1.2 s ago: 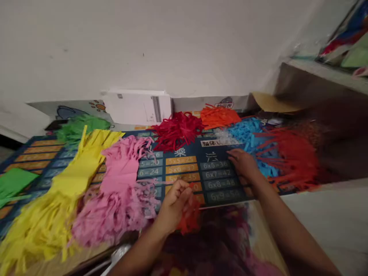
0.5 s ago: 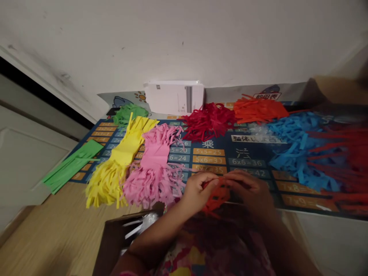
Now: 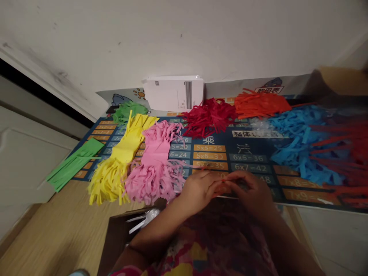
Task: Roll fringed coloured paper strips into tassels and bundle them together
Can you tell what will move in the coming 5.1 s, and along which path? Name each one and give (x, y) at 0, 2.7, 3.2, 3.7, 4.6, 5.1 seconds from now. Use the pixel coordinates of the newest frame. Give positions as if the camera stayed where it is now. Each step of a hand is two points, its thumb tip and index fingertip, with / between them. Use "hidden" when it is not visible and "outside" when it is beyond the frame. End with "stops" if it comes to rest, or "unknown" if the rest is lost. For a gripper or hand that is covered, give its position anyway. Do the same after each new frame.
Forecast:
orange paper tassel: (222, 189) (226, 164) stops
left hand: (221, 182)/(224, 181) (148, 233)/(155, 233) (140, 207)/(148, 204) (233, 247)/(237, 225) unknown

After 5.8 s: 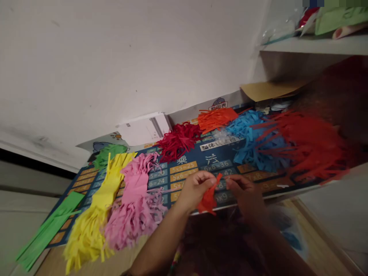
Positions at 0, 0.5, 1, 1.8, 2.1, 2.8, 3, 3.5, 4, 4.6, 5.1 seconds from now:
orange paper tassel: (209, 197) (201, 213) (200, 212) (201, 213) (202, 215) (200, 214) (200, 214) (199, 211) (199, 215) (196, 223) (200, 201)
left hand: (217, 177)/(214, 180) (209, 186)/(207, 188) (207, 186)/(208, 188) (206, 189)/(206, 188) (204, 190)/(206, 191) (204, 190)/(203, 190) (204, 191)/(202, 193) (202, 189)/(200, 190) (205, 192)/(202, 193) (209, 199)/(207, 194) (206, 198)/(210, 203)
right hand: (228, 179)/(226, 182) (211, 185)/(210, 189) (210, 184)/(208, 187) (210, 186)/(207, 188) (209, 185)/(207, 189) (207, 188)/(206, 192) (209, 185)/(207, 189) (209, 188)/(210, 183) (208, 190)/(205, 185) (212, 189)/(212, 194) (211, 186)/(212, 191)

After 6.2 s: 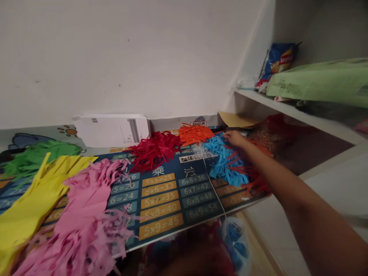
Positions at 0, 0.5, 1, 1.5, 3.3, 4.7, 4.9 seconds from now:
blue fringed paper strip: hidden hidden hidden (242, 147) (140, 181) (183, 203) (178, 200)
right hand: (220, 139)/(222, 140) (232, 149)/(233, 147) (240, 144)/(239, 147) (257, 136)/(254, 137) (129, 189)/(126, 179) (200, 208)/(183, 205) (198, 206)/(183, 204)

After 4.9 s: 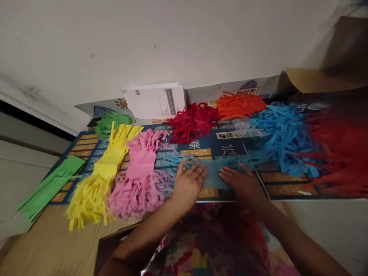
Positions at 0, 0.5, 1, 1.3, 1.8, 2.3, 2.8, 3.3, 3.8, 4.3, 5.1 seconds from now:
blue fringed paper strip: (213, 172) (211, 171) (209, 171) (208, 171) (208, 171) (214, 169) (208, 169) stops
left hand: (203, 179)/(209, 172) (199, 184)/(202, 180) (198, 171)/(196, 176) (198, 170)/(195, 176) (197, 170)/(194, 175) (205, 182)/(204, 180) (199, 175)/(202, 172) (195, 172)/(195, 174) (196, 168)/(192, 171) (201, 174)/(200, 172) (192, 171)/(192, 172)
right hand: (234, 182)/(218, 176) (227, 175)/(222, 174) (217, 165)/(226, 172) (216, 165)/(225, 172) (216, 164)/(224, 171) (224, 174)/(220, 172) (219, 173)/(212, 166) (218, 170)/(219, 172) (216, 166)/(222, 169) (215, 174)/(215, 174) (221, 169)/(221, 172)

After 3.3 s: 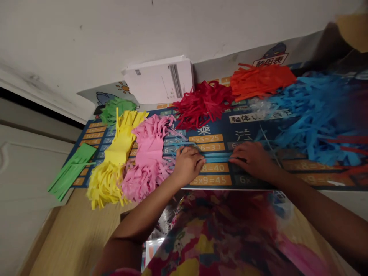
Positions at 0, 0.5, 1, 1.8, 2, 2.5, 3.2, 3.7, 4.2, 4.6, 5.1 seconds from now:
left hand: (205, 160)/(204, 161) (205, 155)/(201, 158) (212, 161)/(209, 159) (202, 158)/(201, 159) (202, 157)/(201, 158) (202, 155)/(199, 156) (211, 162)/(212, 160) (213, 158)/(213, 156) (206, 158)/(207, 159) (203, 156)/(202, 158) (215, 160)/(214, 160)
right hand: (229, 157)/(231, 159) (228, 152)/(234, 156) (227, 162)/(227, 162) (233, 156)/(233, 159) (233, 157)/(234, 159) (232, 155)/(235, 158) (238, 160)/(232, 158) (221, 153)/(224, 156) (231, 157)/(231, 160) (231, 155)/(233, 156) (226, 158)/(224, 160)

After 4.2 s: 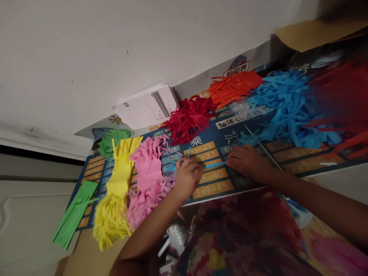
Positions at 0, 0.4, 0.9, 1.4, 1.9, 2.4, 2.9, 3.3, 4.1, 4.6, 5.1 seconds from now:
blue fringed paper strip: (214, 165) (214, 166) (217, 164) (225, 215) (225, 221) (216, 194) (219, 208) (220, 215) (221, 209) (223, 187) (223, 187)
left hand: (204, 169)/(206, 169) (201, 167)/(200, 169) (213, 168)/(212, 168) (218, 196)/(223, 191) (227, 194)/(229, 196) (233, 190)/(230, 190) (220, 173)/(220, 177) (224, 178)/(224, 179) (231, 185)/(235, 187) (235, 184)/(234, 179) (237, 185)/(234, 176)
right hand: (227, 161)/(228, 164) (227, 159)/(230, 160) (222, 164)/(222, 166) (224, 197)/(226, 200) (229, 197)/(230, 188) (238, 173)/(237, 175) (264, 123)/(261, 125) (257, 134)/(255, 132) (237, 181)/(240, 180) (237, 177)/(235, 175) (236, 178)/(236, 180)

